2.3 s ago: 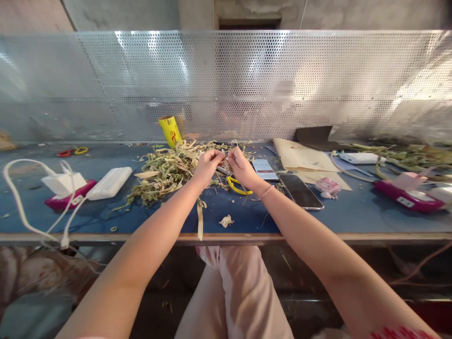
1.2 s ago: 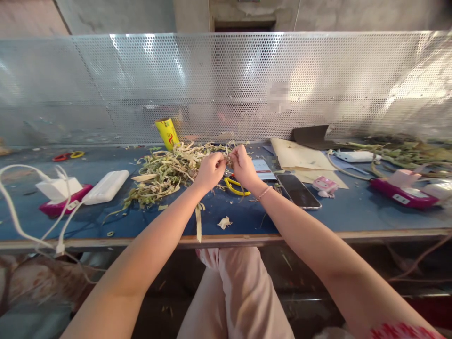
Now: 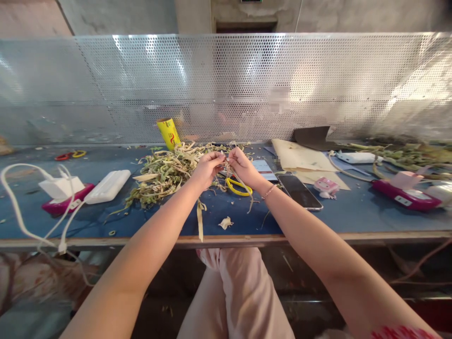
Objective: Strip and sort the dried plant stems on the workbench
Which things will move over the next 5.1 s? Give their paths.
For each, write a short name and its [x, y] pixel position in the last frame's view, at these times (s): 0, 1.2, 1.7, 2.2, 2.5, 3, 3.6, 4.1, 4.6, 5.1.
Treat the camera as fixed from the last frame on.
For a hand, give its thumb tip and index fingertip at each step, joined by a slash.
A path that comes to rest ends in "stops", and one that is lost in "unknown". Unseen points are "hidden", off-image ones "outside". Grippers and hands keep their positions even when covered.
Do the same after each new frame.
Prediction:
right hand: [227, 159]/[231, 161] [228, 159]/[231, 161] [226, 163]/[230, 163] [226, 161]/[224, 163] [226, 160]/[224, 163] [225, 160]/[219, 158] [227, 159]/[222, 158] [225, 161]/[222, 158] [225, 161]/[223, 157] [228, 154]/[230, 157]

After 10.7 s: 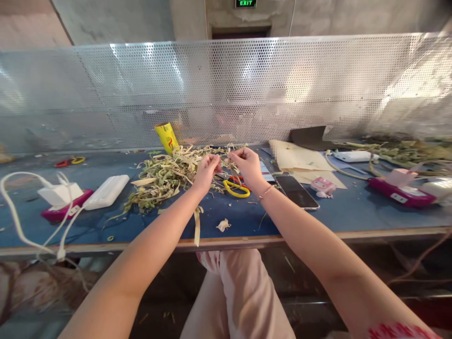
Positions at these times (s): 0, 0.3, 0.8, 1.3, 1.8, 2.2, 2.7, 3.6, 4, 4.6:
left hand: [223, 157]/[221, 163] [230, 165]/[226, 170] [227, 164]/[223, 172] [230, 164]/[222, 171] [218, 158]/[216, 162] [221, 158]/[220, 160] [224, 164]/[221, 163] [221, 157]/[218, 162] stops
right hand: [229, 154]/[233, 157] [229, 154]/[232, 158] [232, 153]/[234, 157] [234, 151]/[237, 156] [228, 156]/[232, 158] [227, 157]/[230, 158] [228, 157]/[230, 157] [225, 160]/[219, 158] [221, 162]/[224, 157] [224, 162]/[225, 157]

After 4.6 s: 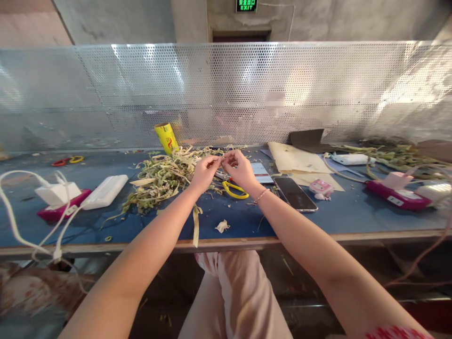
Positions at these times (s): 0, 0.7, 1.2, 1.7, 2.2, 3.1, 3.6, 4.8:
left hand: [221, 160]/[224, 162] [224, 165]/[222, 161] [220, 162]/[220, 161] [222, 163]/[221, 162] [222, 164]/[224, 161] [224, 164]/[224, 161] [223, 164]/[221, 162] [226, 168]/[218, 163]
right hand: [223, 164]/[225, 158] [224, 160]/[221, 160] [220, 167]/[214, 159] [227, 162]/[215, 159] [228, 162]/[217, 159] [228, 160]/[220, 158] [229, 163]/[225, 163] [228, 164]/[222, 168]

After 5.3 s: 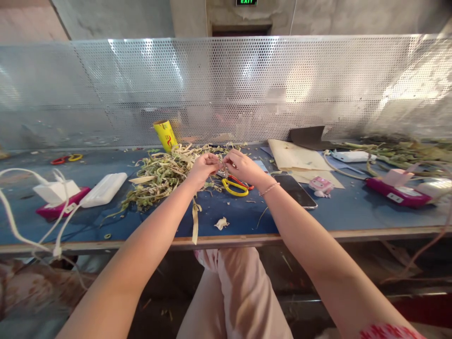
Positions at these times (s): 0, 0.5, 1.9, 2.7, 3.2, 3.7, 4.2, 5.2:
left hand: [225, 164]/[216, 161] [227, 165]/[222, 166] [219, 161]/[216, 165] stops
right hand: [228, 163]/[224, 166] [229, 163]/[227, 165] [234, 159]/[232, 160] [238, 160]/[236, 160] [231, 158]/[234, 165] [232, 161]/[237, 168] [232, 158]/[238, 166] [227, 153]/[229, 162]

